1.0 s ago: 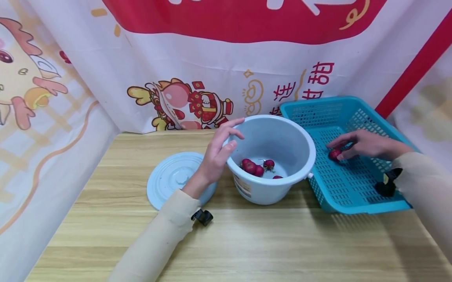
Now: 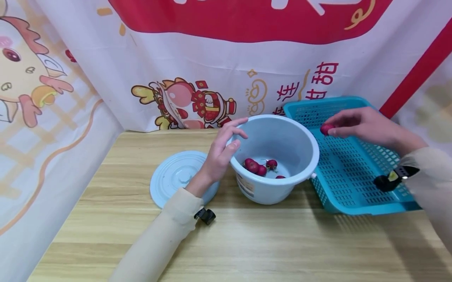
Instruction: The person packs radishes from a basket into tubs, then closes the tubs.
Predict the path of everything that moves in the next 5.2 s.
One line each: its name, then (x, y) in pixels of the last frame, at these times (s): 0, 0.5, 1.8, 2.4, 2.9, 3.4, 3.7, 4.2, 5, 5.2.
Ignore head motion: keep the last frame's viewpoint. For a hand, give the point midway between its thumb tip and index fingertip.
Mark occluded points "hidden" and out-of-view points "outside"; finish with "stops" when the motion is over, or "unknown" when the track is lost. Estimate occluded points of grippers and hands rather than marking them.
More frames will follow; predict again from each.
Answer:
red radish: (327, 128) (295, 121) hidden hidden hidden hidden hidden hidden (279, 127) (274, 131)
right hand: (321, 130) (291, 122) (306, 122) (308, 144) unknown

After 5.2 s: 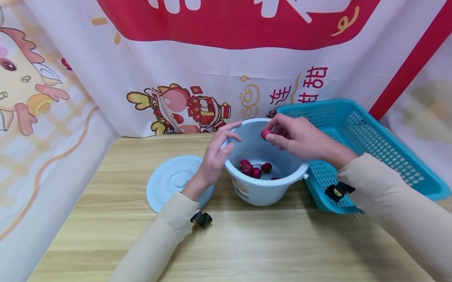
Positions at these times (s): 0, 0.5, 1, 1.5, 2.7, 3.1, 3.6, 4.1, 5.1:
red radish: (266, 134) (277, 176) (277, 176) (277, 176) (277, 176) (277, 176) (277, 176) (277, 176) hidden
light blue round lid: (179, 184) (179, 184) (179, 184) (179, 184) (178, 185) (179, 185) (172, 175) (169, 139) (266, 146)
left hand: (234, 143) (234, 143) (229, 127) (177, 122) (139, 168) (141, 168) (133, 157) (136, 130) (223, 134)
right hand: (262, 136) (264, 135) (283, 106) (248, 97) (192, 169) (190, 171) (188, 167) (196, 128) (297, 138)

